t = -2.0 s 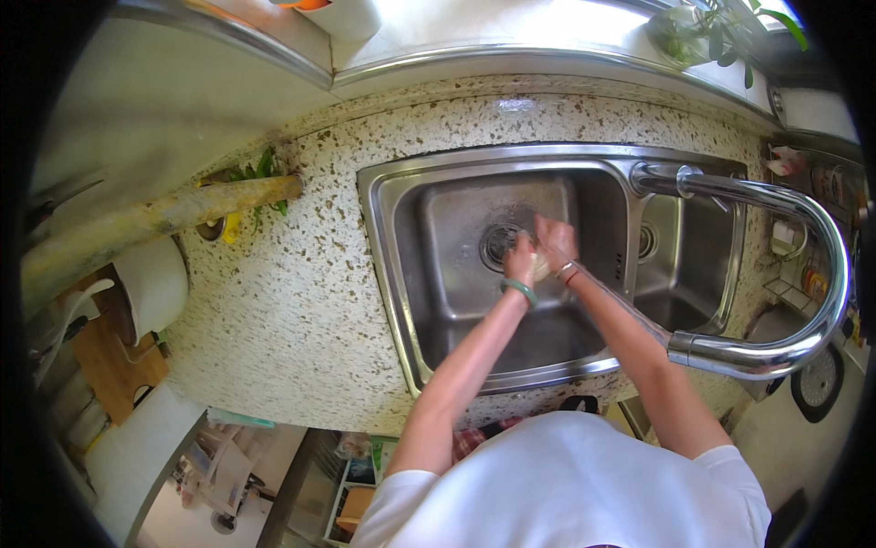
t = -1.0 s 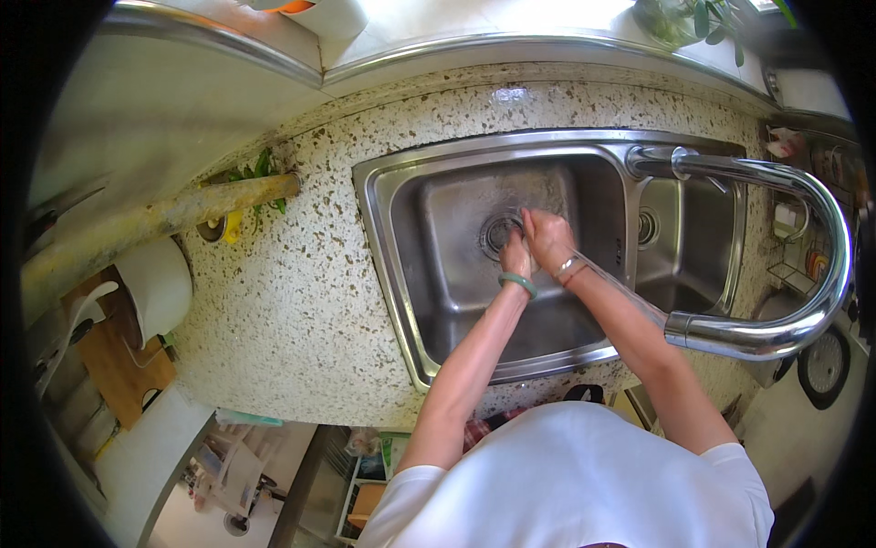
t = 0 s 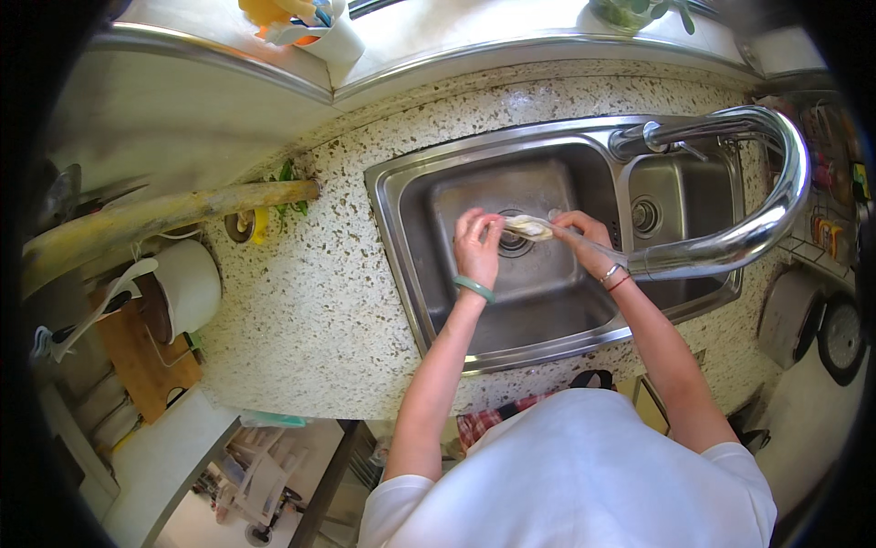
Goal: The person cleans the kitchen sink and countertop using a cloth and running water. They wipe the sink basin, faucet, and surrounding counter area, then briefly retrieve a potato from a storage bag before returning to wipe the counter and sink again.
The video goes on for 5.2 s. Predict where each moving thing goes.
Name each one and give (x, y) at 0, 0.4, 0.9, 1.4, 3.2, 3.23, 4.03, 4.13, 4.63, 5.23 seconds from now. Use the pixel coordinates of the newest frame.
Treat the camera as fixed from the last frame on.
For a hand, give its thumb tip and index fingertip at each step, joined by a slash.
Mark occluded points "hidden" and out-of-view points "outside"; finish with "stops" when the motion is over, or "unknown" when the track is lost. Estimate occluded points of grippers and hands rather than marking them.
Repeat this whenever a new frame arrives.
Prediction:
off-white cleaning cloth: (527, 227) (520, 243) (557, 243) (497, 252) (519, 214) (517, 215) (531, 242) (509, 237) (509, 226) (515, 219)
left hand: (500, 220)/(496, 218) (514, 229)/(512, 224) (534, 223)/(530, 212) (507, 204)/(521, 217) (480, 203)/(495, 207) (479, 201)/(496, 206) (519, 213)/(529, 224) (510, 210)/(521, 220) (482, 215)/(503, 218) (476, 216)/(477, 209)
right hand: (557, 227)/(555, 223) (533, 236)/(538, 229) (545, 216)/(541, 219) (514, 244)/(515, 241) (536, 224)/(536, 213) (532, 226)/(535, 212) (528, 198)/(532, 212) (509, 223)/(515, 222) (542, 230)/(536, 234) (548, 217)/(542, 209)

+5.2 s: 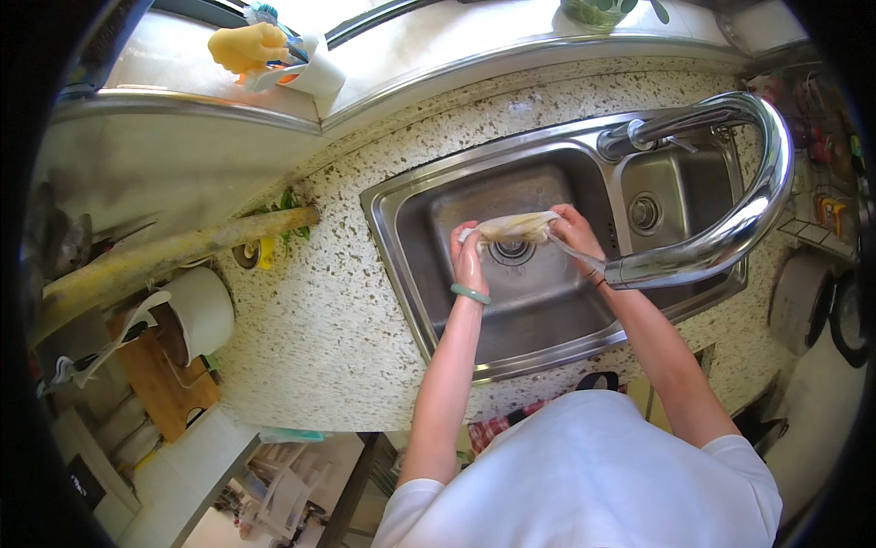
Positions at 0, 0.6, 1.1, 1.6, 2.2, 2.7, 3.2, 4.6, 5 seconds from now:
off-white cleaning cloth: (515, 227) (527, 257) (520, 248) (513, 240) (527, 267) (539, 258) (547, 237) (513, 208) (546, 252)
left hand: (475, 228)/(476, 221) (507, 229)/(527, 236) (505, 232)/(520, 236) (481, 222)/(503, 220) (508, 213)/(521, 233) (515, 228)/(524, 239) (523, 213)/(534, 224) (502, 210)/(520, 209) (525, 234)/(547, 247)
right hand: (546, 224)/(541, 216) (522, 230)/(528, 240) (511, 242)/(517, 251) (533, 241)/(537, 235) (519, 240)/(521, 236) (526, 233)/(531, 234) (554, 209)/(551, 213) (531, 218)/(527, 215) (557, 218)/(549, 218)

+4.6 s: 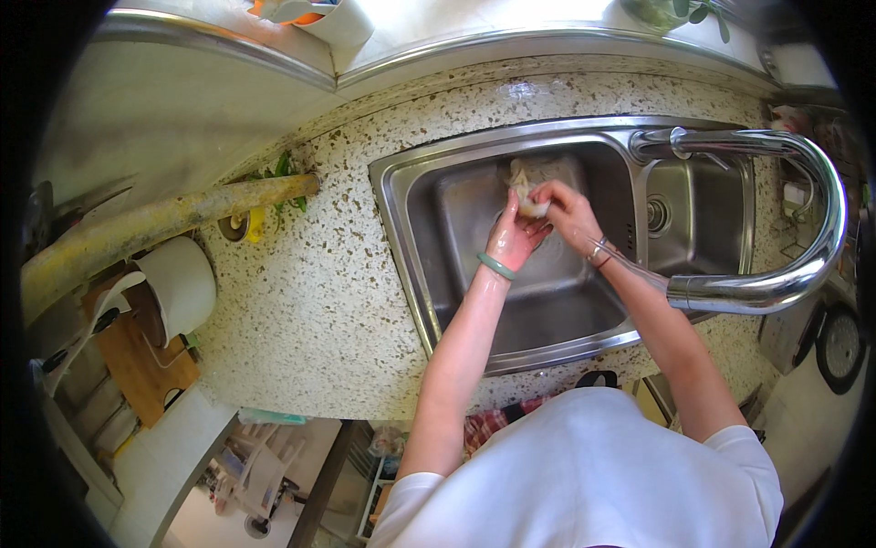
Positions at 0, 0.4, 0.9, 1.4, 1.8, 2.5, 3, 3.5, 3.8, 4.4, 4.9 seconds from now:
off-white cleaning cloth: (526, 195) (557, 245) (573, 266) (569, 244) (574, 227) (568, 228) (563, 229) (569, 258) stops
chrome faucet lever handle: (716, 160) (716, 160) (716, 160) (716, 160) (716, 160) (716, 160) (716, 160) (716, 160) (716, 160) (716, 160) (696, 159)
left hand: (513, 196)/(530, 197) (537, 224)/(559, 239) (590, 285)/(585, 297) (588, 260)/(575, 258) (574, 215)/(585, 229) (583, 257)/(575, 268) (585, 252)/(569, 266) (593, 273)/(574, 282) (579, 266)/(572, 272) (574, 262)/(566, 260) (593, 272)/(582, 285)
right hand: (546, 208)/(542, 204) (573, 210)/(564, 210) (559, 255)/(547, 224) (563, 199)/(553, 206) (591, 194)/(561, 183) (535, 199)/(539, 223) (567, 194)/(541, 181) (545, 220)/(533, 234) (550, 206)/(557, 237) (571, 206)/(568, 231) (677, 173)/(684, 160)

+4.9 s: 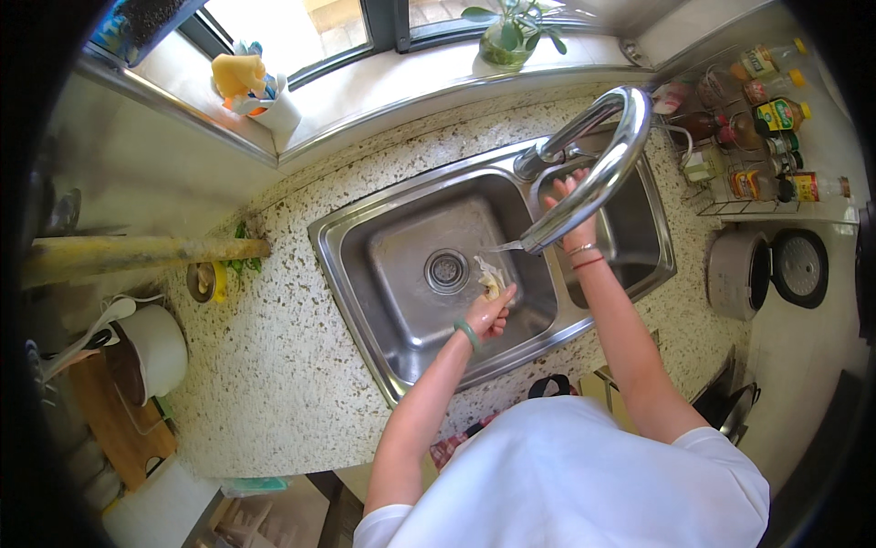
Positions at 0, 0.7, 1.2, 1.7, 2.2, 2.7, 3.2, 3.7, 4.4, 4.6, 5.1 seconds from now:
off-white cleaning cloth: (489, 279) (490, 296) (462, 275) (445, 246) (473, 223) (462, 150) (520, 135) (440, 160) (485, 140) (451, 155) (328, 223)
left hand: (514, 287)/(510, 302) (508, 303)/(506, 320) (476, 280)/(462, 270) (404, 244)/(414, 235) (482, 243)/(481, 231) (484, 151)/(477, 128) (532, 158)/(544, 125) (459, 184)/(466, 152) (519, 161)/(521, 130) (484, 172)/(487, 139) (317, 212)/(317, 206)
right hand: (568, 182)/(575, 171) (483, 269)/(463, 272) (468, 258)/(470, 245) (497, 256)/(494, 246) (460, 241)/(461, 228) (496, 199)/(503, 164) (509, 156)/(518, 137) (470, 181)/(476, 160) (487, 149)/(502, 134) (460, 169)/(467, 150) (435, 194)/(425, 183)

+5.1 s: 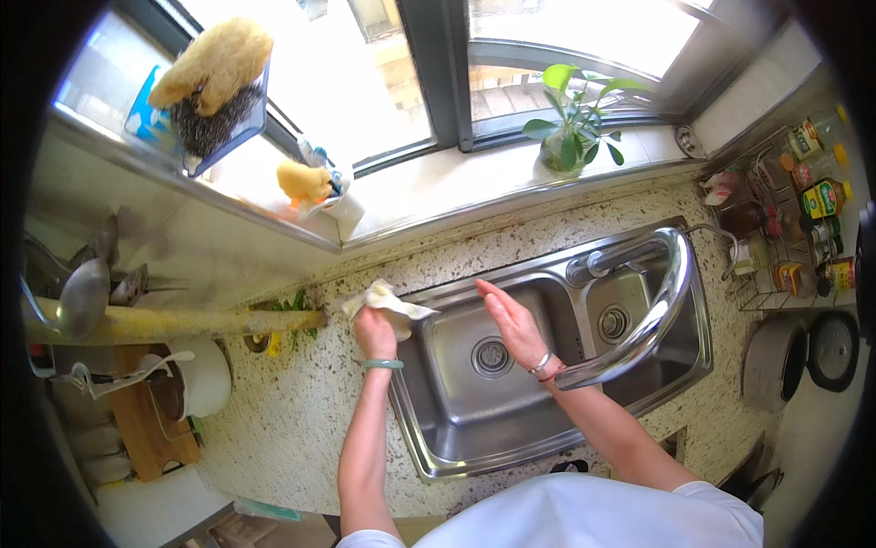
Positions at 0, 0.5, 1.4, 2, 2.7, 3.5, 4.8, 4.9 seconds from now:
off-white cleaning cloth: (387, 306) (492, 183) (420, 228) (464, 256) (353, 321) (522, 274) (435, 441) (443, 441)
left hand: (378, 295)/(378, 287) (540, 190)/(522, 156) (438, 256)/(446, 231) (489, 282)/(485, 248) (385, 328)/(368, 308) (549, 302)/(556, 279) (447, 465)/(439, 449) (455, 469)/(449, 464)
right hand: (490, 300)/(483, 284) (544, 280)/(539, 262) (508, 271)/(512, 242) (493, 285)/(496, 259) (355, 358)/(349, 327) (550, 312)/(555, 278) (449, 466)/(432, 452) (457, 471)/(446, 460)

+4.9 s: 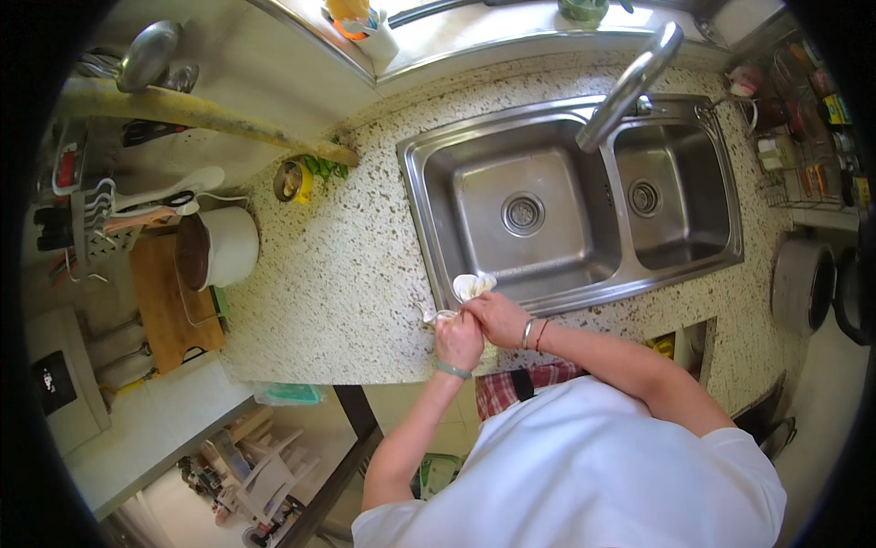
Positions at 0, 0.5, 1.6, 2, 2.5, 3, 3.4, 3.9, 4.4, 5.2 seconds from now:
off-white cleaning cloth: (465, 292) (610, 270) (628, 246) (605, 237) (575, 151) (673, 115) (615, 147) (641, 172) (595, 219) (653, 242)
left hand: (476, 325)/(470, 320) (616, 298)/(615, 296) (633, 279)/(625, 266) (618, 244)/(592, 234) (597, 146)/(570, 143) (644, 167)/(629, 144) (643, 186)/(633, 155) (672, 221)/(664, 189) (673, 233)/(660, 211) (665, 227)/(660, 208)
right hand: (479, 326)/(467, 312) (617, 298)/(616, 281) (629, 277)/(637, 261) (609, 257)/(621, 243) (586, 170)/(589, 169) (650, 120)/(665, 110) (615, 175)/(616, 155) (632, 178)/(638, 166) (596, 235)/(593, 220) (654, 251)/(653, 247)

